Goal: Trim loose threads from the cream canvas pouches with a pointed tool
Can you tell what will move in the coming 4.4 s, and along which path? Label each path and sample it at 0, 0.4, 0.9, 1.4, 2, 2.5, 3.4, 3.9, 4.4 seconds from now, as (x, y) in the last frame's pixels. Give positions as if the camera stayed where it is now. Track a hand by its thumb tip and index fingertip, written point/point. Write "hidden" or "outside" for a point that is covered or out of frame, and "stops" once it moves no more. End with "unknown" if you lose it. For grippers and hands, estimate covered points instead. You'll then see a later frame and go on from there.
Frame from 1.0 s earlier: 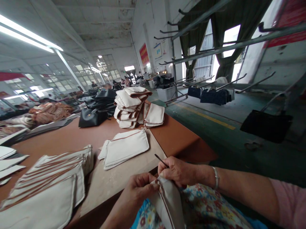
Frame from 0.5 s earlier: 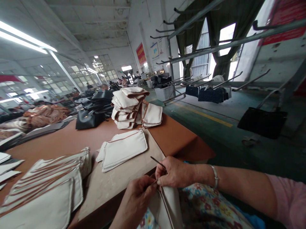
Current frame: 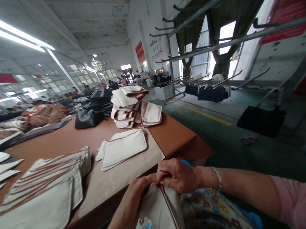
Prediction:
pointed trimming tool: (160, 164) (162, 166) (164, 168) (169, 166) (168, 168) hidden hidden hidden (168, 142)
cream canvas pouch with brown trim: (161, 207) (166, 211) (169, 210) (166, 211) (168, 203) (170, 183) (150, 110) stops
left hand: (155, 178)/(157, 188) (165, 182)/(167, 196) (163, 188)/(161, 197) (152, 177)/(158, 200) (163, 186)/(161, 202) (156, 165)/(156, 177) (123, 155)/(128, 145) (120, 159)/(122, 147) unknown
right hand: (164, 182)/(161, 185) (169, 187)/(166, 191) (164, 188)/(170, 187) (166, 186)/(170, 188) (164, 190)/(168, 191) (169, 195)/(160, 178) (138, 126)/(139, 127) (131, 129)/(130, 133) (160, 140)/(160, 140)

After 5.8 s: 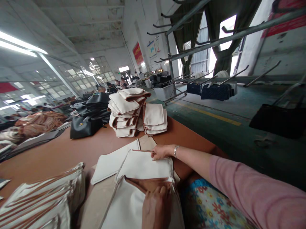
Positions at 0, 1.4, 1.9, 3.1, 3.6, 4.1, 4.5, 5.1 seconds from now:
pointed trimming tool: hidden (156, 179) (147, 175) hidden hidden hidden outside outside
cream canvas pouch with brown trim: (139, 207) outside hidden hidden hidden hidden hidden outside
cream canvas pouch with brown trim: hidden hidden (163, 210) (151, 223) (139, 181) (150, 173) stops
left hand: (166, 193)/(169, 193) outside unknown
right hand: (152, 160)/(153, 159) (158, 202)/(155, 194) (146, 189)/(151, 189) (115, 212)/(110, 210) (120, 170)/(121, 173) unknown

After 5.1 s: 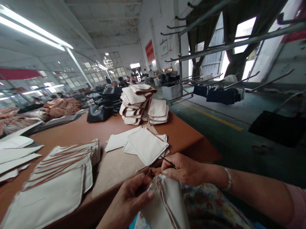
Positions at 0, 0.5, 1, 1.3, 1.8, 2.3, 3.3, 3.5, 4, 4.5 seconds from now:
pointed trimming tool: (169, 162) (167, 155) (171, 164) (169, 160) (169, 159) (171, 160) (170, 159) (170, 158) (167, 158) (166, 158)
cream canvas pouch with brown trim: (165, 204) (166, 199) (167, 204) (169, 206) (173, 203) (173, 203) (165, 204) (164, 205) (165, 206) (163, 206)
left hand: (156, 191)/(153, 196) (165, 185)/(163, 188) (155, 186)/(152, 184) (157, 192)/(160, 189) (153, 188)/(161, 182) (155, 191)/(162, 182) (158, 179)/(159, 188) (160, 185)/(157, 194) (163, 182)/(159, 192) (160, 184)/(159, 189)
right hand: (165, 174)/(167, 177) (162, 167)/(166, 173) (164, 189)/(163, 183) (164, 188)/(162, 185) (166, 182)/(165, 181) (168, 182)/(167, 182) (166, 186)/(165, 182) (165, 180)/(165, 178) (161, 186)/(162, 177) (161, 192)/(161, 181)

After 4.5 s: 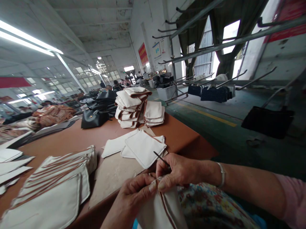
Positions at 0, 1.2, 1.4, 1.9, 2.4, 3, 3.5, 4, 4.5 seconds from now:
pointed trimming tool: (163, 160) (167, 159) (171, 165) hidden hidden (176, 160) (170, 165) (174, 163) (174, 161)
cream canvas pouch with brown trim: (162, 208) (166, 208) (164, 209) (169, 212) (172, 211) (176, 210) (179, 212) (181, 208) (179, 208)
left hand: (158, 186)/(158, 191) (161, 181)/(158, 191) (160, 186)/(157, 195) (162, 185)/(166, 200) (166, 189)/(159, 204) (170, 195)/(170, 214) (166, 195)/(162, 212) (171, 194)/(169, 203) (168, 193)/(162, 202)
right hand: (159, 193)/(159, 182) (160, 182)/(157, 180) (161, 181)/(159, 183) (169, 187)/(165, 192) (170, 189)/(167, 191) (171, 187)/(166, 182) (174, 201)/(171, 198) (173, 189)/(171, 189) (171, 189)/(172, 190)

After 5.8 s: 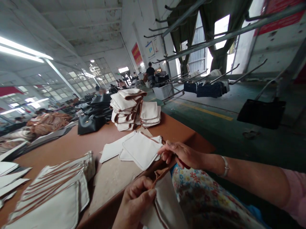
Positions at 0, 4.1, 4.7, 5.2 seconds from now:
pointed trimming tool: hidden (161, 146) (149, 169) (152, 171)
cream canvas pouch with brown trim: (165, 200) (148, 189) (148, 207) (151, 208)
left hand: (156, 190)/(152, 194) (129, 203)/(128, 203) (142, 205)/(145, 205) (147, 191)/(147, 201)
right hand: (166, 144)/(159, 158) (155, 165)/(156, 166) (149, 197)/(141, 188) (150, 186)/(150, 187)

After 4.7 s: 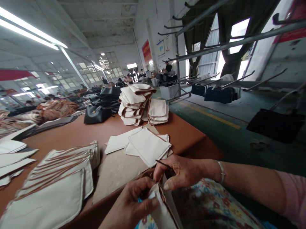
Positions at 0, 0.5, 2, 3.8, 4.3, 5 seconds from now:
pointed trimming tool: (165, 165) (166, 168) hidden hidden (147, 133) hidden
cream canvas pouch with brown trim: (164, 205) (165, 208) (172, 216) (180, 101) (153, 107) (153, 107)
cream canvas pouch with brown trim: (149, 146) (149, 146) (149, 146) (149, 146) (148, 148) (157, 137)
left hand: (159, 202)/(160, 202) (165, 188)/(163, 198) (176, 189)/(169, 205) (137, 158)/(134, 158) (141, 151)/(138, 154) (147, 150)/(145, 146)
right hand: (166, 194)/(156, 183) (166, 183)/(165, 184) (186, 196)/(180, 198) (173, 89)/(172, 90) (150, 137)/(152, 137) (161, 135)/(160, 138)

